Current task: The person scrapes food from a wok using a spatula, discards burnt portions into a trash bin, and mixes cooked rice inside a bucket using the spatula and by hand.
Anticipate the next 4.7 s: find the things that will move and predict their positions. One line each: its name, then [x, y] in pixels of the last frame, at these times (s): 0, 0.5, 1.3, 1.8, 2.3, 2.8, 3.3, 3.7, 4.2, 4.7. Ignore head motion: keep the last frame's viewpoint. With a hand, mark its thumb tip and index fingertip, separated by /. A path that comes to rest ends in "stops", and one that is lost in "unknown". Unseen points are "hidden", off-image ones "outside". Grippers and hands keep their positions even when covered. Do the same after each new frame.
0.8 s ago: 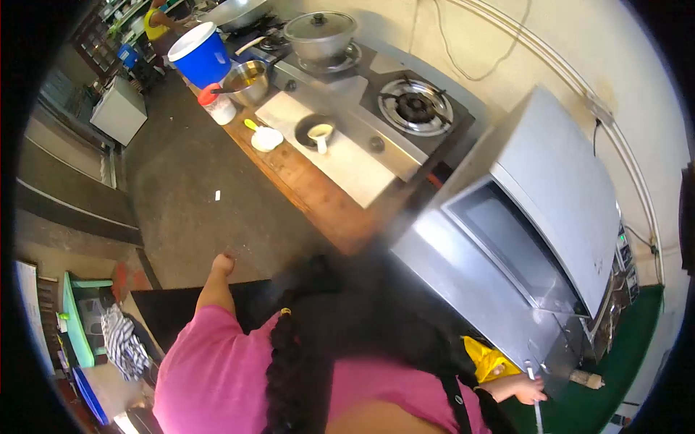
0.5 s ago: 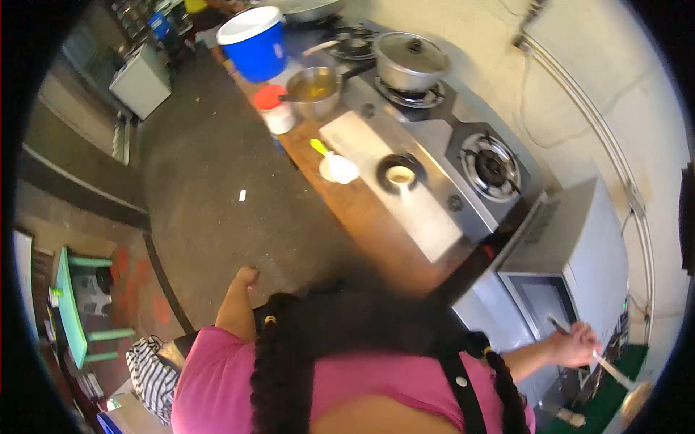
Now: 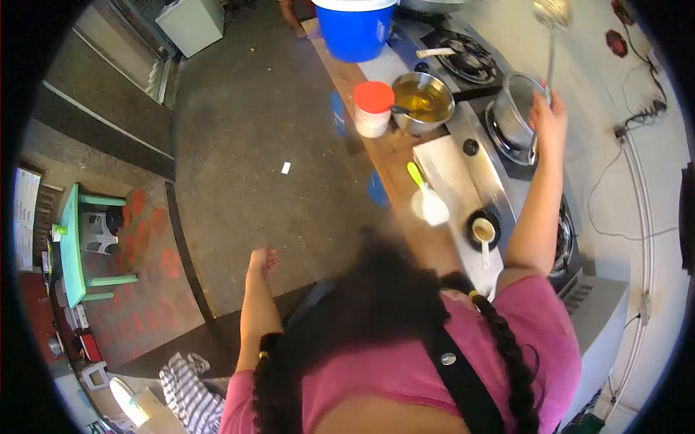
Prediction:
long-handled metal spatula: [549, 65] outside outside stops
left hand: [269, 243]/[273, 245] [215, 203]/[216, 198] outside [353, 14]/[359, 14] [363, 9]/[368, 8] outside outside outside outside outside
right hand: [535, 88]/[536, 79] outside outside [429, 70]/[441, 64] [407, 92]/[423, 92] [415, 101]/[427, 101] [423, 88]/[433, 88] [423, 53]/[429, 52] [427, 95]/[437, 97] [439, 196]/[447, 201]

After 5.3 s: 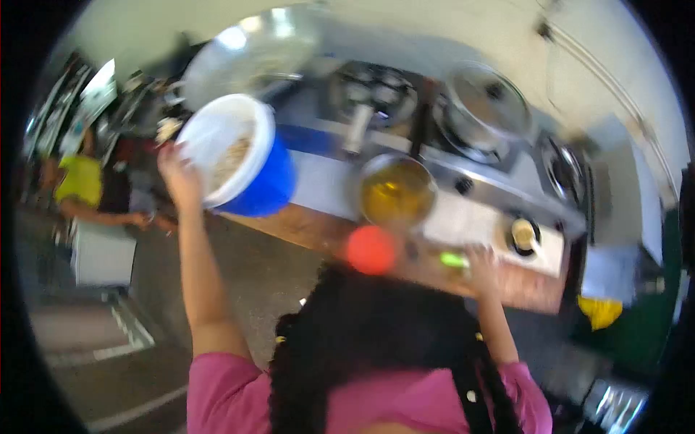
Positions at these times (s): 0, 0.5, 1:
blue and white rice bucket: [235, 156] [224, 161] [183, 171]
small white cup with green spoon: [469, 264] [488, 272] [238, 146]
left hand: [189, 162]/[182, 141] [193, 156]/[181, 149] [172, 210]/[154, 196]
right hand: [460, 272]/[467, 243] [480, 285]/[486, 255] [218, 185]/[188, 119]

